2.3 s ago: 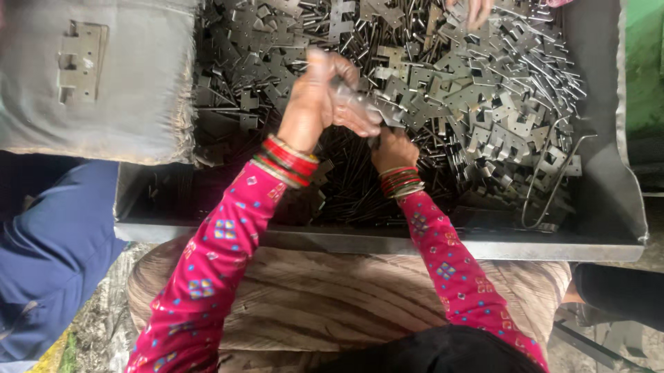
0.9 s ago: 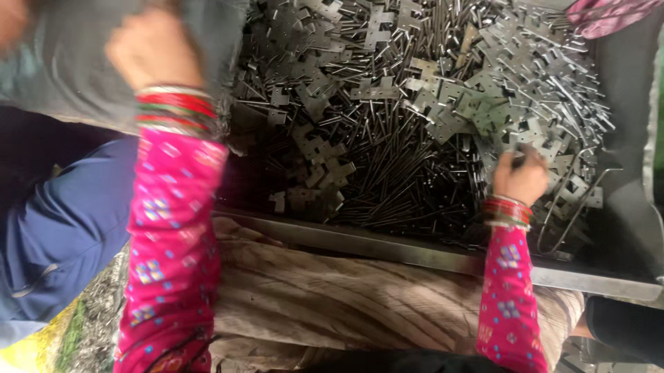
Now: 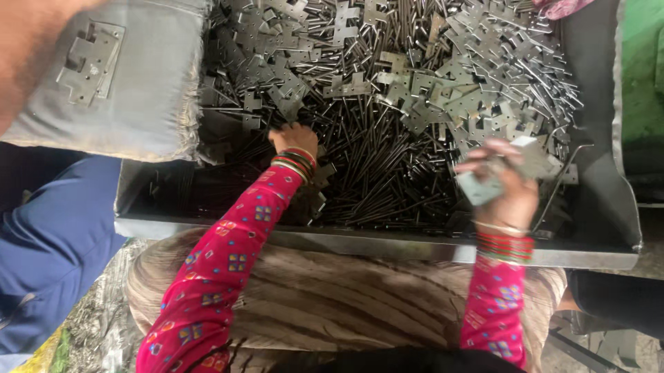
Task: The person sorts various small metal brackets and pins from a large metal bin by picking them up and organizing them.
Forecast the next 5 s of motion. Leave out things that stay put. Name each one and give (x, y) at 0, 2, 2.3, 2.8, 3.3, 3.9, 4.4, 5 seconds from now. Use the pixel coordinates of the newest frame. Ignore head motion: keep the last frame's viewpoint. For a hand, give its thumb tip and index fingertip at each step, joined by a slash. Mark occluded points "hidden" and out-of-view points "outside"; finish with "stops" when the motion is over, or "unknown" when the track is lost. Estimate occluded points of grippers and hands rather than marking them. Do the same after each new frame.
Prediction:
steel hinge leaf: (480, 186) hidden (100, 74) (100, 74) (100, 74) (100, 74) (100, 74) hidden
steel hinge leaf: hidden hidden hidden (502, 175) (367, 165) (393, 180) (278, 41) (84, 64)
right hand: (496, 163)/(494, 149) (491, 178)/(497, 172) (499, 167)/(502, 162) (526, 148)/(509, 140) (450, 150)/(451, 141) (413, 166)/(398, 163) (441, 132)/(461, 113) (465, 158)/(462, 143)

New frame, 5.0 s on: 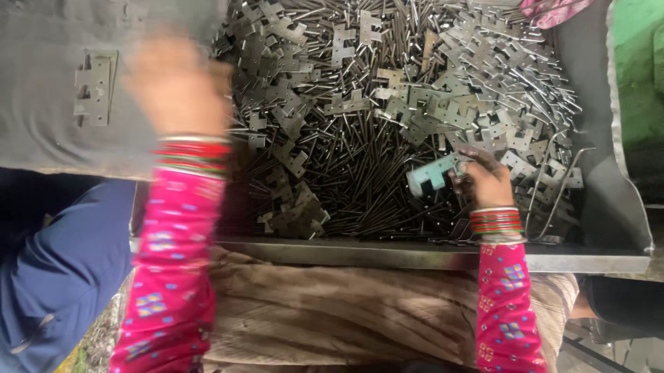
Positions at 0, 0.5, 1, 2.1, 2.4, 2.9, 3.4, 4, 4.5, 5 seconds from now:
steel hinge leaf: (434, 174) (471, 187) (330, 129) (215, 46) (168, 54) (95, 66) hidden hidden hidden hidden
steel hinge leaf: hidden hidden hidden hidden hidden (508, 165) (329, 172) (366, 128) (299, 91) hidden
left hand: (209, 85)/(180, 59) (330, 197)/(329, 191) (309, 107)/(310, 99) (202, 90)/(207, 78) (96, 82)/(67, 70) (320, 199)/(317, 196) (327, 158)/(328, 150) (359, 152)/(369, 123) (284, 115)/(279, 108) (174, 86)/(167, 86)
right hand: (467, 162)/(463, 148) (489, 166)/(480, 151) (348, 209)/(348, 206) (459, 174)/(478, 169) (483, 176)/(486, 172) (515, 173)/(526, 162) (370, 221)/(368, 205) (455, 183)/(440, 174) (425, 182)/(432, 169) (447, 170)/(458, 167)

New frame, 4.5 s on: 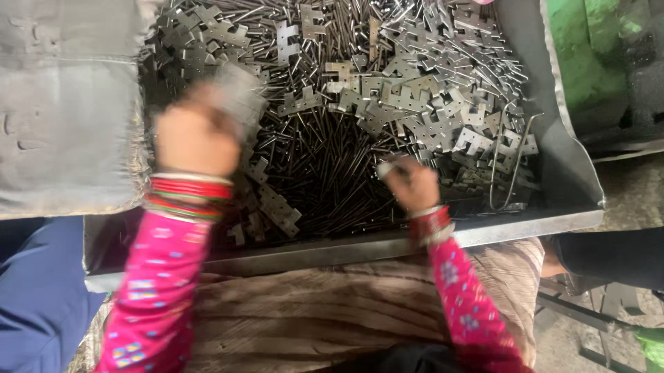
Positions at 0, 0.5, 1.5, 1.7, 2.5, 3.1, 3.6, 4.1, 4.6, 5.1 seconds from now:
steel hinge leaf: hidden hidden (300, 127) (283, 128) (329, 162) (167, 137) (20, 115) stops
steel hinge leaf: hidden hidden hidden hidden hidden hidden (428, 176) (302, 147) (285, 148) (333, 160)
steel hinge leaf: hidden hidden hidden hidden hidden hidden hidden hidden (404, 150) (345, 173)
left hand: (225, 125)/(218, 118) (103, 110)/(95, 110) (286, 124)/(280, 127) (262, 104)/(261, 110) (318, 164)/(317, 151) (39, 98)/(31, 89) (305, 206)/(304, 196) (303, 155)/(306, 131) (279, 130)/(297, 134) (324, 178)/(322, 155)
right hand: (383, 172)/(389, 158) (407, 156)/(418, 151) (329, 189)/(324, 176) (329, 188)/(317, 182) (359, 177)/(343, 171) (363, 199)/(366, 179) (455, 160)/(436, 154) (341, 210)/(333, 201) (379, 170)/(377, 158) (353, 184)/(350, 165)

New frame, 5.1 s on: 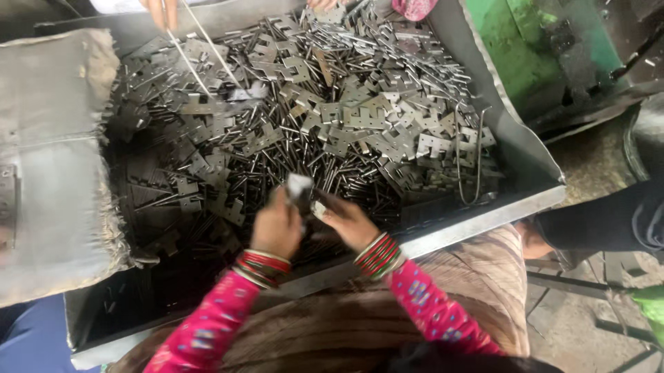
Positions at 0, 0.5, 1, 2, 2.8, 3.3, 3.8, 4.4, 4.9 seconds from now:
steel hinge leaf: (300, 193) (155, 157) hidden hidden hidden hidden hidden hidden hidden
steel hinge leaf: hidden hidden hidden (249, 169) (325, 214) outside outside hidden hidden
left hand: (295, 212)/(289, 191) (142, 189)/(135, 165) (79, 185)/(59, 189) (231, 176)/(226, 158) (323, 222)/(307, 201) outside (249, 203)/(237, 202) (274, 242)/(272, 239) (240, 178)/(237, 173)
right hand: (324, 211)/(318, 193) (401, 151)/(402, 143) (403, 180)/(395, 182) (310, 173)/(309, 165) (338, 196)/(325, 205) (376, 165)/(373, 159) (335, 133)/(351, 130) (340, 147)/(353, 133) (352, 140)/(360, 129)

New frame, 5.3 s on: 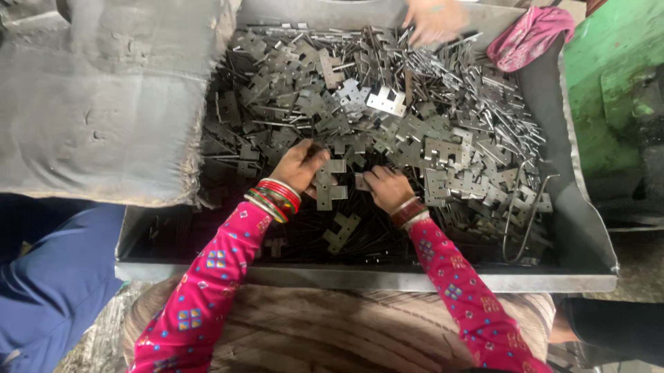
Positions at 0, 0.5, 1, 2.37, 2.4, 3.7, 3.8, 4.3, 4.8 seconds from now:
steel hinge leaf: (330, 184) (356, 176) (111, 72) (110, 121) (110, 121) hidden hidden hidden hidden
steel hinge leaf: hidden hidden hidden (358, 173) (353, 173) (351, 171) (342, 159) (350, 158) (256, 146)
left hand: (326, 154)/(325, 152) (365, 176)/(355, 162) (113, 115)/(107, 113) (350, 175)/(350, 169) (348, 172)/(347, 161) (342, 169)/(343, 161) (339, 163)/(339, 154) (322, 178)/(325, 168) (159, 108)/(133, 95)
right hand: (375, 184)/(370, 176) (403, 191)/(388, 188) (447, 205)/(450, 183) (366, 199)/(373, 188) (369, 198)/(377, 187) (418, 185)/(420, 177) (440, 172)/(446, 167) (384, 193)/(371, 186) (430, 214)/(438, 200)

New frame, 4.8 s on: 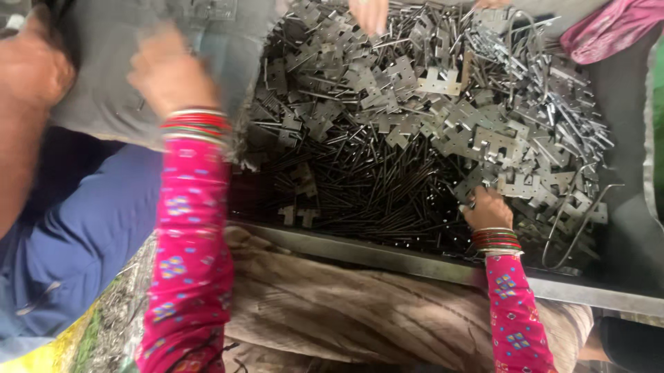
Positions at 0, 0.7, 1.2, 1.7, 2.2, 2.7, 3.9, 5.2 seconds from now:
steel hinge leaf: (301, 115) (155, 80) (155, 80) (155, 80) (155, 80) (155, 80) (155, 80) hidden
steel hinge leaf: hidden (535, 198) (384, 128) (403, 194) (125, 36) (120, 86) (120, 86) hidden
steel hinge leaf: hidden hidden hidden hidden hidden hidden (449, 190) (388, 158)
left hand: (207, 68)/(184, 53) (333, 165)/(331, 164) (354, 128)/(366, 100) (401, 199)/(396, 169) (129, 60)/(119, 49) (330, 165)/(318, 160) (328, 177)/(322, 172) (374, 164)/(387, 152)
right hand: (464, 209)/(475, 195) (569, 187)/(542, 173) (472, 169)/(485, 168) (420, 183)/(406, 179) (484, 188)/(502, 180) (496, 189)/(497, 178) (430, 186)/(431, 182) (431, 192)/(419, 188)

